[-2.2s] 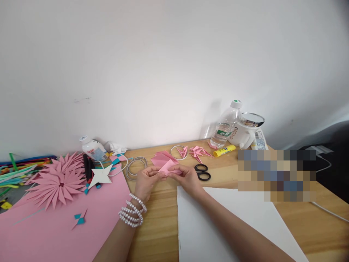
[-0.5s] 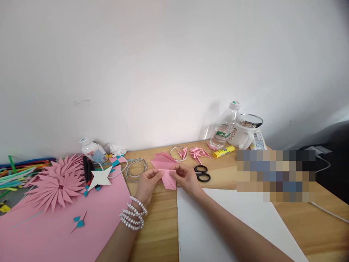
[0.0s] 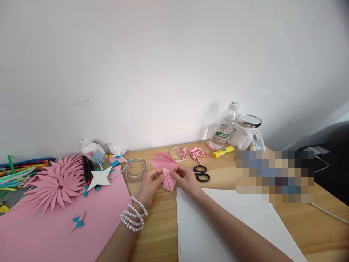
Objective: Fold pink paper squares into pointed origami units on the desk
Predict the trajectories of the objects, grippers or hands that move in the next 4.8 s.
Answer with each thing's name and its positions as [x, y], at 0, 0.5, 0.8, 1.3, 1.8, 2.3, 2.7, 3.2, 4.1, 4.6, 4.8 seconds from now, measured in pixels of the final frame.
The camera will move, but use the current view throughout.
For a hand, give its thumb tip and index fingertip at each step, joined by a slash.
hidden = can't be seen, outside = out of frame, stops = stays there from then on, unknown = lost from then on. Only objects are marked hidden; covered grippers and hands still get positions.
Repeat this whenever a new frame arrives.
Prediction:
folded pink origami paper: [169, 180] [170, 189] [169, 185] [166, 177] [166, 180] [167, 181] stops
left hand: [168, 174]/[168, 177] [174, 181]/[170, 187] [170, 175]/[167, 183] [170, 173]/[167, 179] [169, 174]/[169, 180] [170, 175]/[168, 182] [170, 175]/[168, 184] [170, 176]/[168, 184] [172, 179]/[169, 187] [171, 178]/[170, 187] [174, 181]/[170, 187]

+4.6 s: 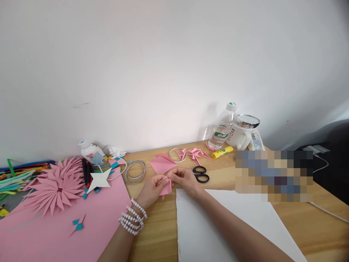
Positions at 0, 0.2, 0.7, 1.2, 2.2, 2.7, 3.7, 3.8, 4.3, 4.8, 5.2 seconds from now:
left hand: [170, 179]/[169, 188] [173, 182]/[169, 189] [174, 185]/[173, 187] [177, 184]/[176, 191] [176, 183]/[176, 193] [173, 180]/[175, 189] [174, 181]/[169, 190] [173, 180]/[168, 190] [171, 178]/[166, 188] [165, 174]/[159, 187] [164, 172]/[161, 187]

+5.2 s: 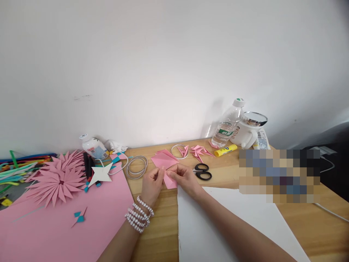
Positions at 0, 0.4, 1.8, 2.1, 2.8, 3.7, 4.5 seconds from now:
folded pink origami paper: [170, 180] [172, 176] [170, 168] [167, 171] [168, 172] stops
left hand: [165, 168]/[162, 183] [170, 171]/[167, 181] [170, 172]/[170, 171] [166, 170]/[162, 168] [166, 171]/[165, 169] [167, 171]/[164, 170] [165, 172]/[164, 172]
right hand: [169, 173]/[172, 176] [174, 168]/[174, 164] [174, 169]/[180, 164] [171, 172]/[171, 168] [171, 170]/[171, 170] [171, 171]/[171, 169] [171, 172]/[169, 173]

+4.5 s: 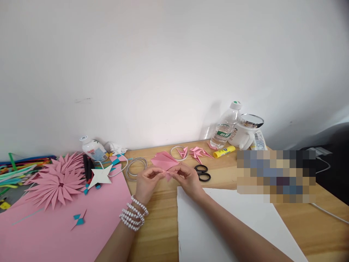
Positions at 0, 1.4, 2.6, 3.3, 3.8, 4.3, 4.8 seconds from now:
folded pink origami paper: [168, 175] [166, 165] [166, 167] [167, 168] [171, 170] [169, 171] [166, 168]
left hand: [165, 173]/[164, 173] [165, 170]/[165, 163] [169, 173]/[167, 174] [170, 173]/[163, 172] [173, 179]/[167, 171] [173, 177]/[169, 182] [169, 172]/[169, 177]
right hand: [171, 174]/[169, 174] [171, 173]/[171, 172] [170, 173]/[170, 173] [170, 174]/[169, 170] [172, 173]/[173, 164] [172, 173]/[173, 168] [172, 174]/[169, 173]

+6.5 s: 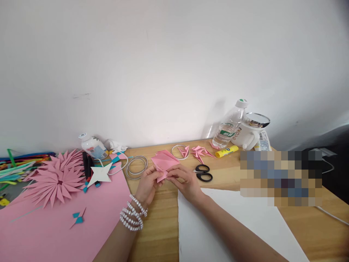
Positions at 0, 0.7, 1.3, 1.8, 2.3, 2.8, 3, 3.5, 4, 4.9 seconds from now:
folded pink origami paper: [162, 175] [166, 177] [166, 178] [169, 174] [170, 175] [169, 174] [167, 173] [165, 171] [169, 169] [170, 172]
left hand: [164, 173]/[162, 173] [167, 176]/[165, 176] [169, 177]/[168, 177] [170, 172]/[167, 177] [170, 173]/[169, 180] [176, 176]/[173, 178] [172, 172]/[170, 175] [169, 170]/[167, 168] [173, 174]/[170, 175] [169, 174]/[169, 177]
right hand: [169, 177]/[166, 177] [172, 169]/[169, 177] [169, 176]/[173, 185] [172, 172]/[173, 179] [173, 173]/[175, 179] [171, 172]/[172, 179] [171, 171]/[171, 177] [170, 171]/[171, 177] [171, 171]/[172, 174] [172, 174]/[173, 173]

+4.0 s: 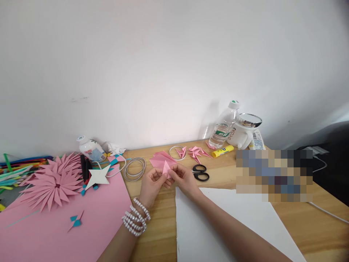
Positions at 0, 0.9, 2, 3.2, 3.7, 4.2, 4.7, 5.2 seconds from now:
folded pink origami paper: [166, 170] [167, 172] [168, 172] [168, 179] [167, 172] [169, 171] [168, 172] [167, 177]
right hand: [168, 171]/[170, 174] [169, 174]/[171, 173] [169, 174]/[171, 173] [171, 180]/[170, 176] [170, 174]/[171, 173] [170, 173]/[170, 170] [170, 174]/[170, 172] [169, 177]/[169, 176]

